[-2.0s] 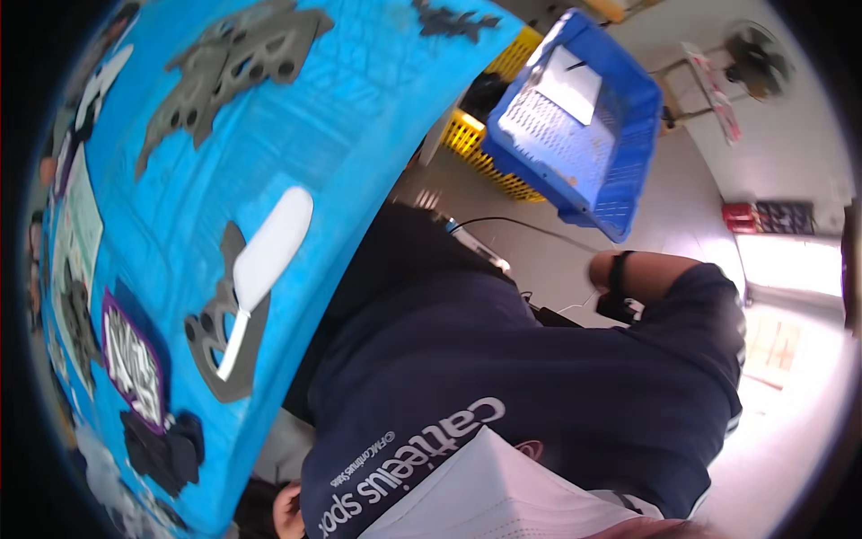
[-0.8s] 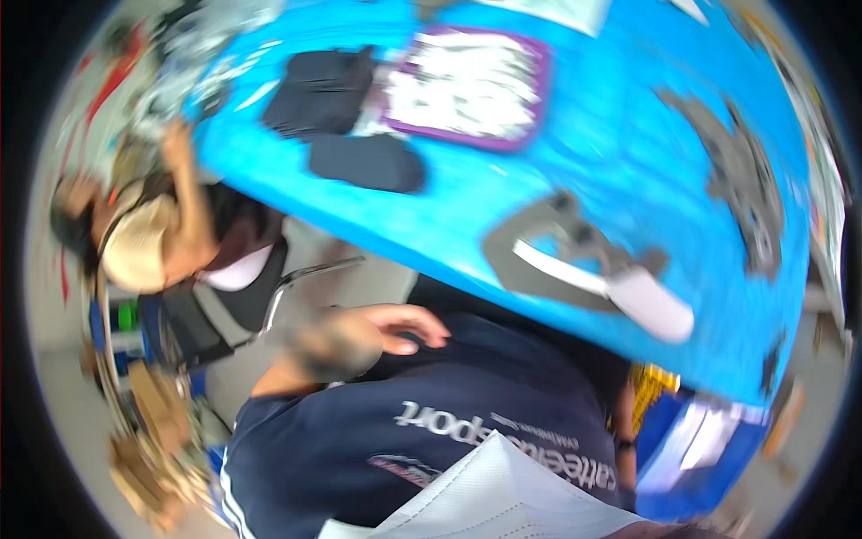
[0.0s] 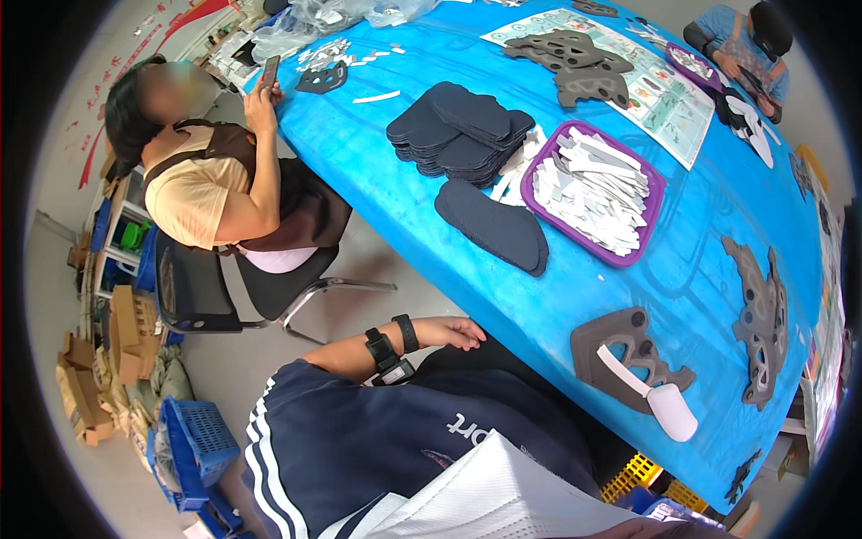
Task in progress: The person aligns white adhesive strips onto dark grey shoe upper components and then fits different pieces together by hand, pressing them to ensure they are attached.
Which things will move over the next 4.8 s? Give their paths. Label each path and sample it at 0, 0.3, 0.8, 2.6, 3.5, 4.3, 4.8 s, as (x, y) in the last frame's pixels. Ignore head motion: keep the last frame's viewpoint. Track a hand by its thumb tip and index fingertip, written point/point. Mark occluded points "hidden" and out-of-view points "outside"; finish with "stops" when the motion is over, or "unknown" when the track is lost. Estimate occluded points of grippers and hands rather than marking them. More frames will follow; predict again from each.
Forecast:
white oval backing pad: (672, 411) (672, 411) (672, 411) (672, 411) (672, 411) (634, 380) (640, 389)
left hand: (470, 344)/(483, 339) (483, 355)/(488, 332) (495, 349)/(490, 343) outside (645, 426)/(688, 408) (602, 393)/(641, 362) (585, 382)/(618, 354)
right hand: (629, 477)/(636, 475) (641, 449)/(650, 441) (631, 437)/(632, 439) unknown

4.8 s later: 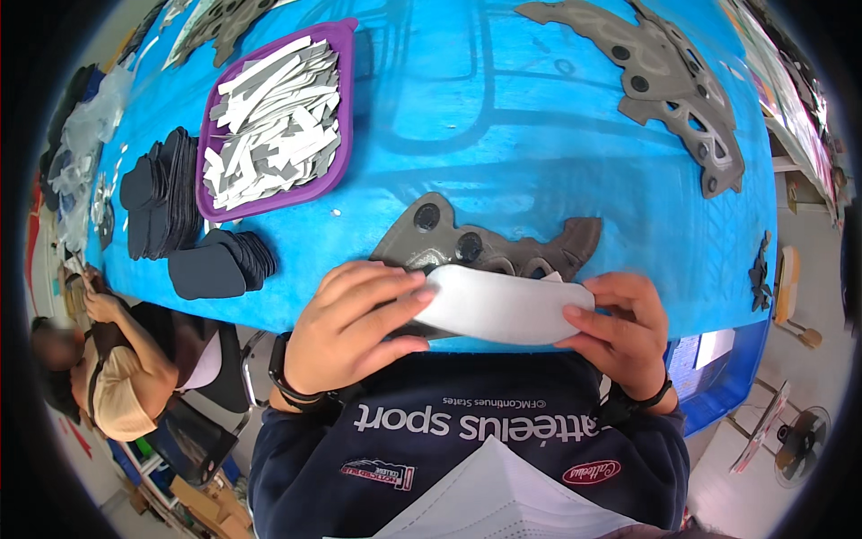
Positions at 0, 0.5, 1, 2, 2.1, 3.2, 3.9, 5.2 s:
dark grey shoe upper panel: (474, 253) (474, 253) (474, 253) (474, 253) (474, 253) (474, 253) (496, 468) (811, 195)
white oval backing pad: (504, 306) (496, 302) (494, 300) (492, 296) (492, 296) (488, 268) hidden hidden
left hand: (418, 343)/(426, 292) (421, 333)/(433, 303) (419, 331)/(433, 306) (428, 344)/(430, 309) (433, 350)/(430, 309) (430, 304)/(457, 273) (436, 421)/(384, 498) (479, 278)/(445, 145)
right hand: (557, 342)/(565, 309) (556, 327)/(563, 302) (558, 327)/(561, 300) (554, 321)/(553, 290) (553, 321)/(552, 290) (531, 302)/(537, 265) (562, 373)/(570, 356) (818, 198)/(819, 195)

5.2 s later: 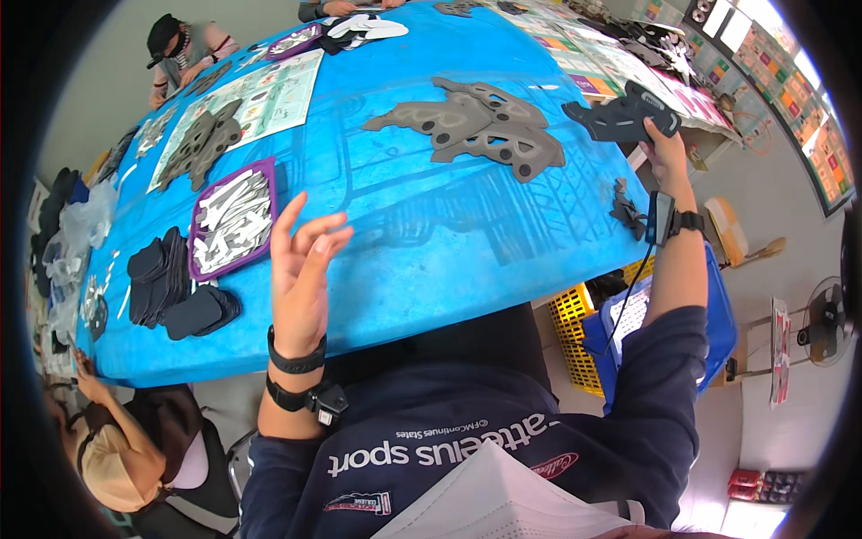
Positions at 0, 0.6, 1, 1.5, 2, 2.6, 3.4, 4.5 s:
dark grey shoe upper panel: (620, 117) (569, 140) (593, 142) stops
dark grey shoe upper panel: (455, 124) (455, 124) (489, 129) (475, 127) (483, 147) (566, 153) (380, 292) (414, 207)
dark grey shoe upper panel: hidden hidden hidden hidden hidden (476, 111) (436, 141) (436, 141)
left hand: (324, 239)/(305, 194) (329, 278)/(305, 232) (319, 291)/(298, 242) (433, 150)/(429, 113) (465, 103)/(468, 101) (456, 105)/(464, 67) (306, 346)/(288, 314) (225, 239)/(231, 227)
right hand: (647, 117)/(652, 116) (568, 135)/(582, 125) (542, 102)/(540, 93) (509, 93)/(502, 90) (521, 159)/(514, 156) (638, 193)/(631, 188) (485, 276)/(455, 253) (480, 228)/(486, 209)

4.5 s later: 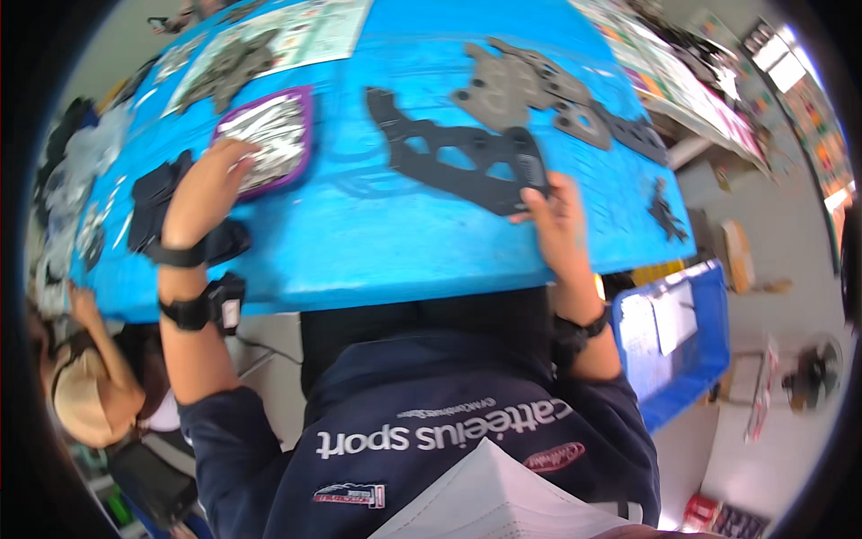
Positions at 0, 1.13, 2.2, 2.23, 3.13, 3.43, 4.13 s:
dark grey shoe upper panel: (458, 159) (496, 132) (423, 246) (429, 246) (475, 250) stops
left hand: (245, 163)/(254, 151) (419, 286)/(424, 237) (370, 231)/(361, 240) (378, 244)/(366, 250) (400, 270)/(391, 267) stops
right hand: (527, 193)/(535, 175) (570, 206)/(577, 189) (506, 214)/(508, 213) (519, 209)/(522, 210) (503, 232)/(537, 192) (503, 231)/(540, 199) (492, 235)/(525, 218)

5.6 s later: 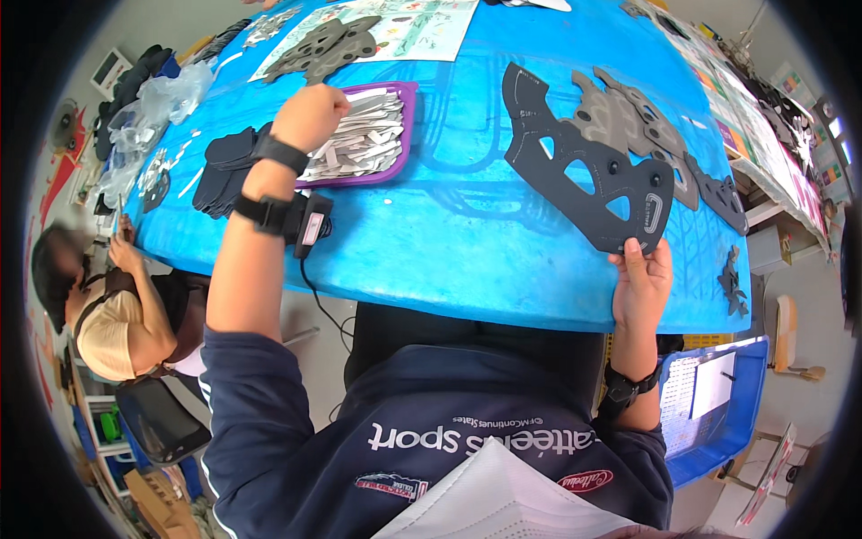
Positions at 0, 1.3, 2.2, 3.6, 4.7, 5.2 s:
dark grey shoe upper panel: (586, 168) (478, 279) (483, 282) (484, 257) (661, 228) (489, 251)
thin white adhesive strip: hidden (477, 305) (479, 310) (480, 276) hidden (507, 278)
left hand: (346, 117)/(348, 114) (435, 289)/(434, 276) (433, 288)/(431, 276) (463, 281)/(451, 273) (320, 243)/(307, 192) (286, 245)/(286, 190)
right hand: (633, 243)/(636, 232) (560, 308)/(573, 302) (566, 308)/(577, 303) (548, 307)/(565, 280) (640, 257)/(661, 251) (541, 313)/(563, 238)

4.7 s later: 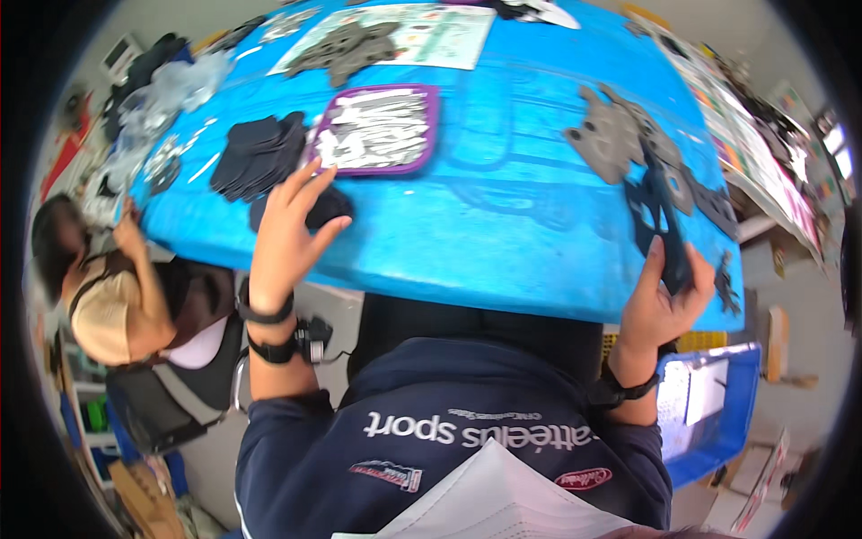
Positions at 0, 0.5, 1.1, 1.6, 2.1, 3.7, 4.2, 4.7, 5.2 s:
dark grey shoe upper panel: (660, 222) (503, 243) (503, 243) (503, 243) (503, 243) (503, 243) (505, 284) (667, 201) (711, 197)
white oval backing pad: (310, 209) (301, 199) (435, 262) (509, 271) (504, 271) (498, 258) (500, 272) hidden hidden
left hand: (342, 227)/(335, 175) (306, 228)/(310, 174) (410, 323)/(371, 216) (457, 285)/(462, 252) (452, 284)/(458, 258) (440, 286)/(475, 243) (447, 290)/(477, 258) (614, 218)/(610, 171) (610, 186)/(612, 145)
right hand: (643, 245)/(662, 239) (551, 302)/(573, 231) (526, 328)/(546, 250) (552, 307)/(551, 275) (547, 308)/(548, 276) (538, 303)/(539, 261) (539, 292)/(546, 257) (702, 227)/(703, 205) (738, 206)/(732, 217)

